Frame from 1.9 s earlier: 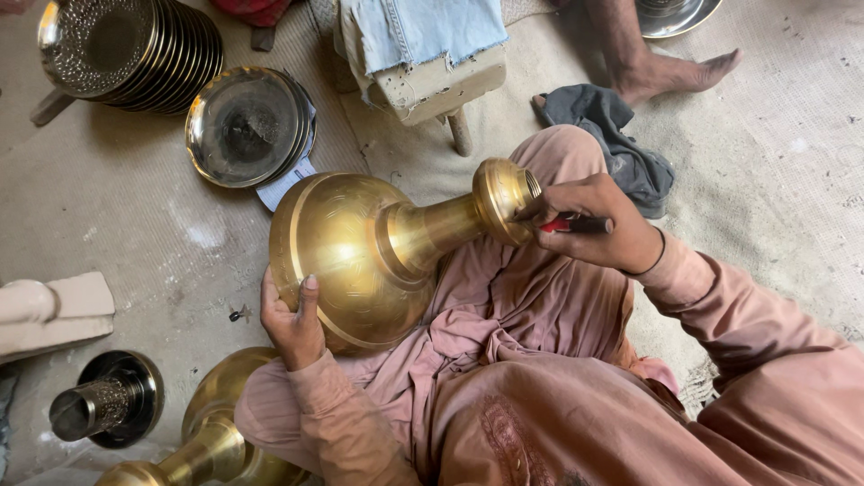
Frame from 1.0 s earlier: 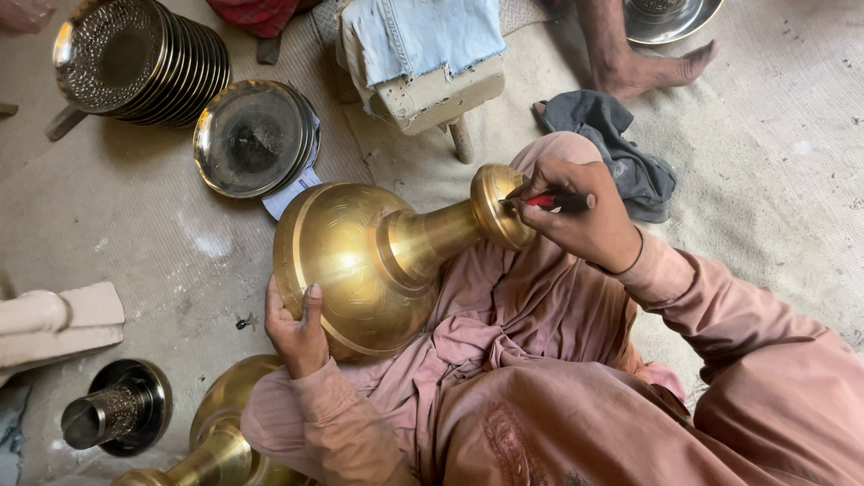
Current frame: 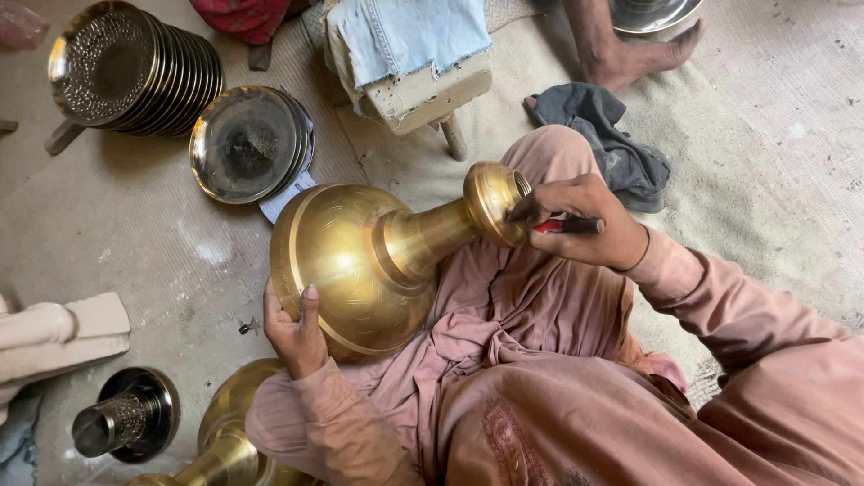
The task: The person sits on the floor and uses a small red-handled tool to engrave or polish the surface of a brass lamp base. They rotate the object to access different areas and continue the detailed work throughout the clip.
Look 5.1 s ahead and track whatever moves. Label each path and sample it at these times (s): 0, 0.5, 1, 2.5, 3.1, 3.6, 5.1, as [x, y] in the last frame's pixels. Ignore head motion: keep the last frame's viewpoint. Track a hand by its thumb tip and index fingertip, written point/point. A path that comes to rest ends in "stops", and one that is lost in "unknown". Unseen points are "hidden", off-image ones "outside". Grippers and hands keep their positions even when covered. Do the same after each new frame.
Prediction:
red-handled engraving tool: [555, 225] [563, 242] [540, 193] [545, 168] [535, 167] [541, 176] [566, 236]
left hand: [312, 287]/[284, 265] [311, 286]/[284, 265] [339, 326]/[312, 306] [325, 297]/[305, 285] [322, 299]/[303, 285] stops
right hand: [536, 241]/[527, 218] [544, 259]/[557, 243] [520, 201]/[533, 199] [521, 179]/[525, 173] [510, 182]/[521, 177] [519, 195]/[527, 184] [548, 253]/[537, 230]

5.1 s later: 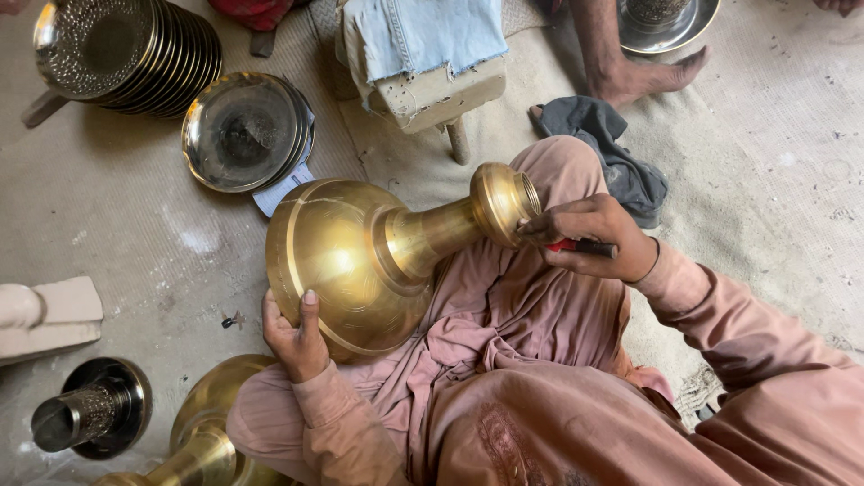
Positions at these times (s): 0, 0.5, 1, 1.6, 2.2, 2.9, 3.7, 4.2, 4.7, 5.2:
red-handled engraving tool: [568, 246] [571, 251] [570, 258] [551, 224] [556, 222] [566, 247] [542, 206] [502, 136] [544, 182] [535, 181]
left hand: [309, 292]/[292, 275] [306, 294]/[287, 275] [304, 296]/[283, 277] [304, 297]/[281, 278] [305, 297]/[282, 278] [303, 297]/[283, 278] [354, 334]/[344, 318] [304, 283]/[273, 257] [311, 287]/[277, 257] [314, 287]/[279, 257]
right hand: [549, 261]/[539, 238] [549, 263]/[556, 248] [552, 268]/[558, 257] [530, 230]/[537, 222] [537, 234]/[546, 227] [547, 262]/[561, 247] [520, 216]/[531, 213] [477, 142]/[483, 143] [522, 192]/[527, 185] [517, 192]/[522, 181]

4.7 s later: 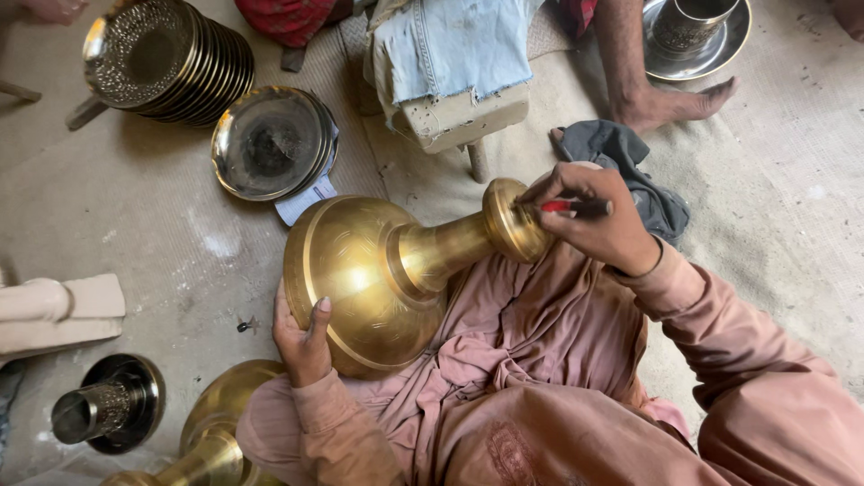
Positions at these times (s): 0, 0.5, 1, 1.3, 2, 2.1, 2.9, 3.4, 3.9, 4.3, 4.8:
brass lamp base: [394, 269] [396, 268] [396, 267] [396, 267] [393, 268] [394, 267] [384, 270] [382, 270] stops
red-handled engraving tool: [563, 207] [554, 205] [564, 216] [568, 227] [581, 256] [584, 262] [564, 243] [549, 222] [558, 238] [566, 255] [572, 270]
right hand: [540, 215]/[546, 209] [536, 215]/[541, 205] [541, 232]/[555, 221] [550, 243]/[560, 229] [560, 268]/[576, 259] [564, 277]/[574, 265] [543, 250]/[538, 236] [531, 232]/[540, 224] [537, 255]/[548, 246] [548, 269]/[559, 259] [552, 284]/[573, 273]

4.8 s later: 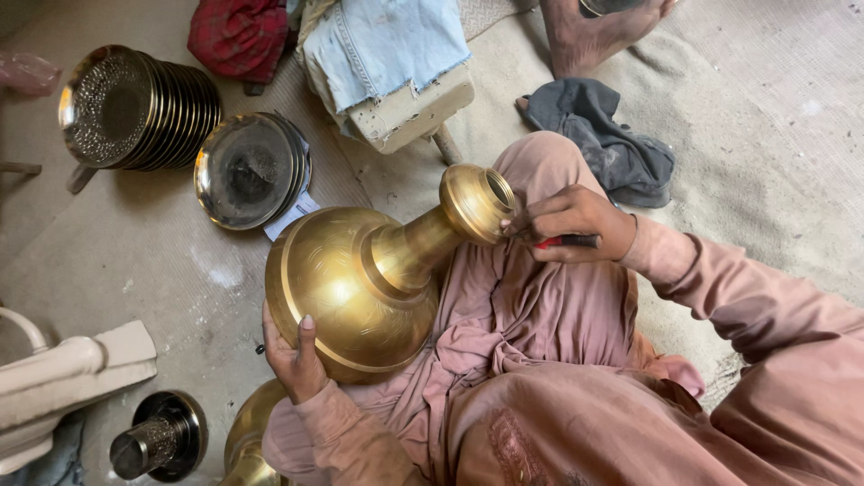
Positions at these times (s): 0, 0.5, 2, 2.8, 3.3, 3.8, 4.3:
brass lamp base: [370, 273] [376, 273] [409, 254] [436, 249] [418, 252] [409, 329] [412, 347]
red-handled engraving tool: [555, 242] [557, 208] [553, 100] [563, 100] [535, 113] [506, 174] [558, 177]
left hand: [309, 317]/[272, 292] [306, 314]/[278, 287] [341, 321]/[336, 303] [411, 333]/[416, 316] [391, 317]/[373, 289] [452, 423]/[435, 385] [457, 443]/[401, 422]
right hand: [537, 259]/[556, 244] [524, 204]/[536, 208] [528, 104]/[534, 104] [532, 101]/[542, 98] [507, 117]/[514, 115] [483, 189]/[490, 187] [542, 189]/[540, 178]

